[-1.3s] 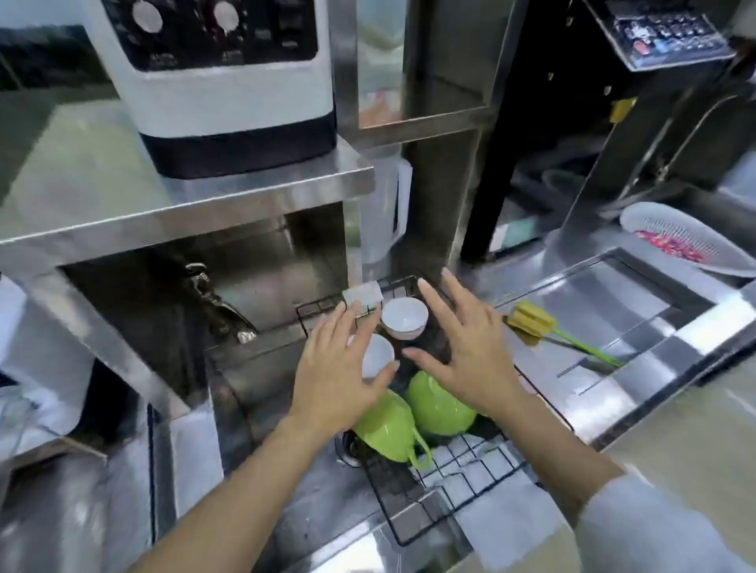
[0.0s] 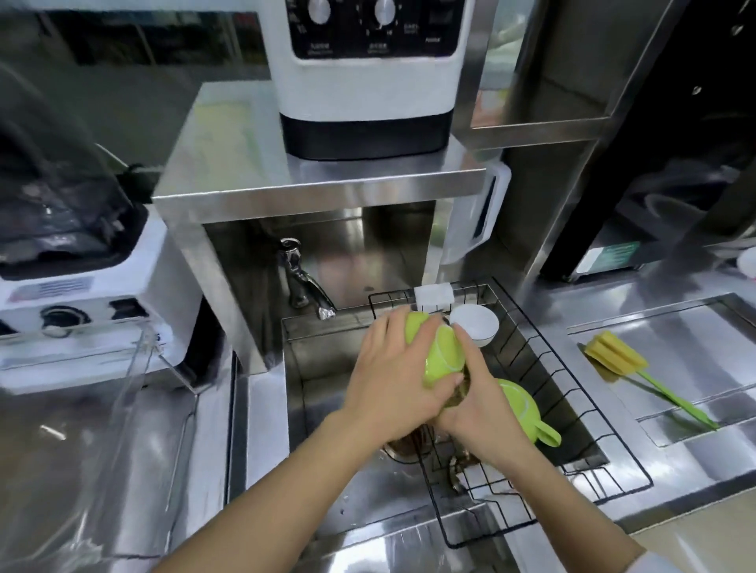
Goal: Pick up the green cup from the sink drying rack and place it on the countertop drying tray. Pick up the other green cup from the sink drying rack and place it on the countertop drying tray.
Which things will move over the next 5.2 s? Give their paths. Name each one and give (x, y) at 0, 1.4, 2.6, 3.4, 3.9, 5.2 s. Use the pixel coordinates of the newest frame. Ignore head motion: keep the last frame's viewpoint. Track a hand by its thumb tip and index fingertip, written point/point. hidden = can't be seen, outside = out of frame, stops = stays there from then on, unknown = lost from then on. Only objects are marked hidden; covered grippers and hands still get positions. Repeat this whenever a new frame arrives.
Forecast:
green cup: (437, 348) outside (20, 388) stops
green cup: (517, 410) (517, 410) (517, 410) (498, 413) (498, 383) outside
left hand: (459, 372)/(440, 308) outside (413, 354)/(386, 303) (496, 455)/(487, 369) (512, 428)/(485, 332) outside
right hand: (419, 417)/(444, 320) (5, 465)/outside (397, 370)/(417, 287) (496, 449)/(509, 372) (496, 426)/(491, 339) outside

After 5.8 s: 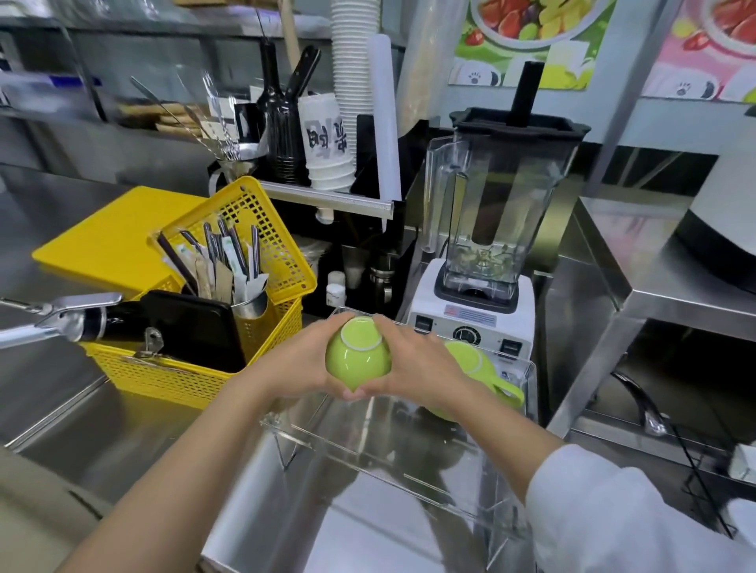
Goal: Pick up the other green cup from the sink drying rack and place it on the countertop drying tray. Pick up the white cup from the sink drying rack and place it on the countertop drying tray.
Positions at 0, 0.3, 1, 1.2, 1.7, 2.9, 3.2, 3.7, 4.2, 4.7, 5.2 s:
plain white cup: (743, 520) (743, 520) (743, 520) (743, 520) (743, 520) outside (751, 426) (535, 411) (380, 407) (367, 407) (372, 420)
left hand: (355, 398)/(365, 320) (352, 403)/(357, 320) (477, 370)/(462, 309) (612, 402)/(594, 333) outside outside outside/(705, 394) (505, 355)/(550, 370) (340, 383)/(357, 361) (372, 385)/(350, 364) (548, 405)/(506, 366)
right hand: (352, 392)/(371, 311) (348, 393)/(373, 320) (466, 384)/(481, 311) (571, 421)/(582, 345) outside outside outside (498, 448)/(546, 359) (344, 452)/(383, 358) (346, 440)/(373, 360) (538, 428)/(554, 350)

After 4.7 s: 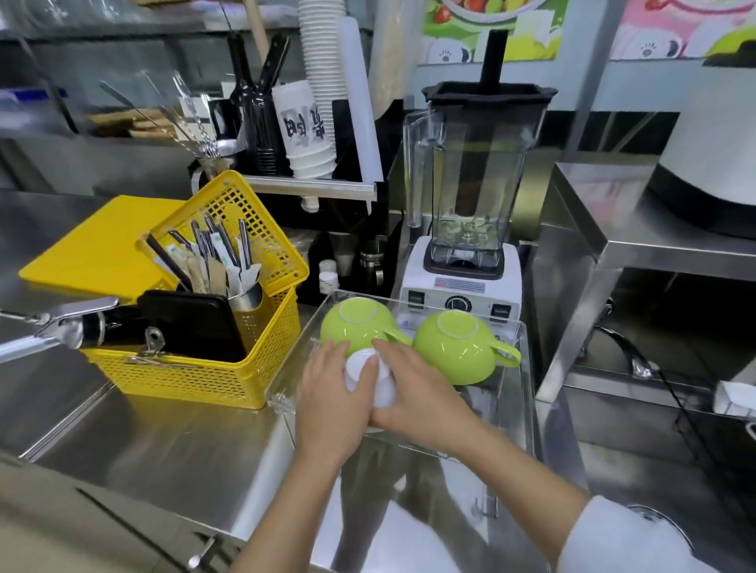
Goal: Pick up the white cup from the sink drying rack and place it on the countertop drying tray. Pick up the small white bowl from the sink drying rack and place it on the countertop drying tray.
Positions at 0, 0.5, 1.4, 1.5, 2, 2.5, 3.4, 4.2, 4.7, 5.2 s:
small white bowl-shaped cup with lettering: outside outside outside outside outside outside (529, 374) (484, 406) (481, 418) (481, 418)
left hand: (372, 355)/(349, 341) (537, 354)/(496, 325) outside outside outside outside (540, 337)/(515, 343) (490, 380)/(472, 371) (501, 341)/(466, 308) (505, 354)/(466, 324)
right hand: (352, 408)/(371, 333) (530, 377)/(539, 304) outside outside outside outside (508, 401)/(543, 340) (474, 437)/(489, 378) (510, 354)/(499, 334) (504, 357)/(497, 335)

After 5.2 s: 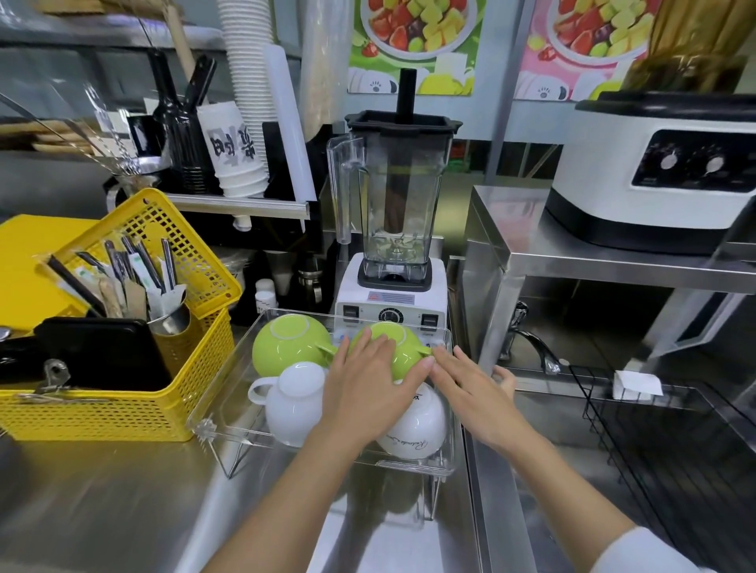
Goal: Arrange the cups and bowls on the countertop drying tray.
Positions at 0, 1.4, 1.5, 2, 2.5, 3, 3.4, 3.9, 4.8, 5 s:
small white bowl-shaped cup with lettering: (416, 422) (416, 422) (416, 422) (416, 422) (417, 412) (374, 348) (403, 352) (397, 406) stops
left hand: (428, 358)/(395, 333) (299, 327)/(294, 329) (301, 328)/(293, 329) (420, 418)/(410, 364) (430, 456)/(418, 373) (382, 327)/(354, 325) (426, 375)/(380, 327) (429, 420)/(376, 389) (425, 424)/(365, 424) (422, 429)/(368, 422)
right hand: (429, 361)/(424, 342) (340, 355)/(332, 345) (336, 357)/(330, 344) (403, 410)/(395, 367) (411, 451)/(399, 371) (400, 411)/(401, 355) (428, 393)/(437, 396) (434, 418)/(449, 435) (421, 437)/(422, 434) (415, 429)/(421, 437)

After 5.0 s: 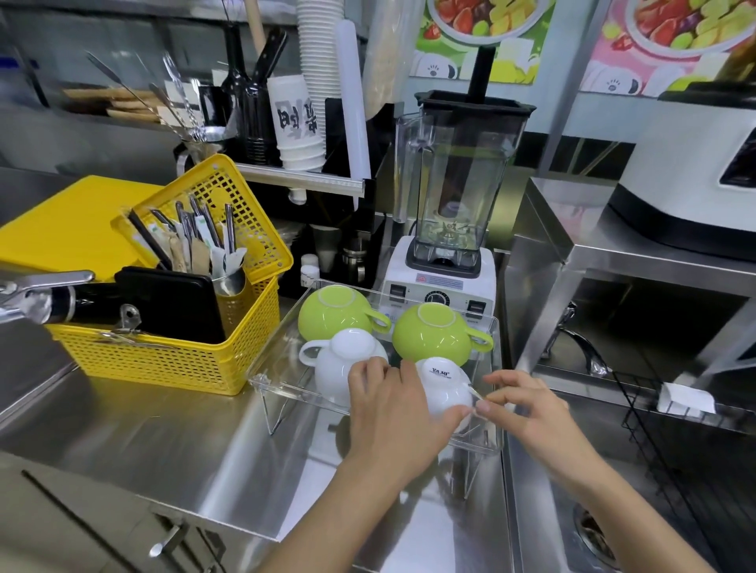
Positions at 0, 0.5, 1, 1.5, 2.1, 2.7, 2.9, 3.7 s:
small white bowl-shaped cup with lettering: (444, 389) (444, 394) (437, 408) stops
left hand: (472, 407)/(416, 395) (465, 405)/(424, 377) (381, 362)/(351, 317) (355, 346)/(339, 325) (337, 330)/(331, 316) (347, 365)/(335, 366) (351, 368)/(336, 361) (451, 410)/(440, 380)
right hand: (463, 407)/(470, 415) (478, 387)/(478, 376) (362, 385)/(385, 357) (377, 379)/(378, 343) (344, 403)/(351, 337) (358, 391)/(352, 333) (360, 381)/(365, 307) (432, 405)/(438, 329)

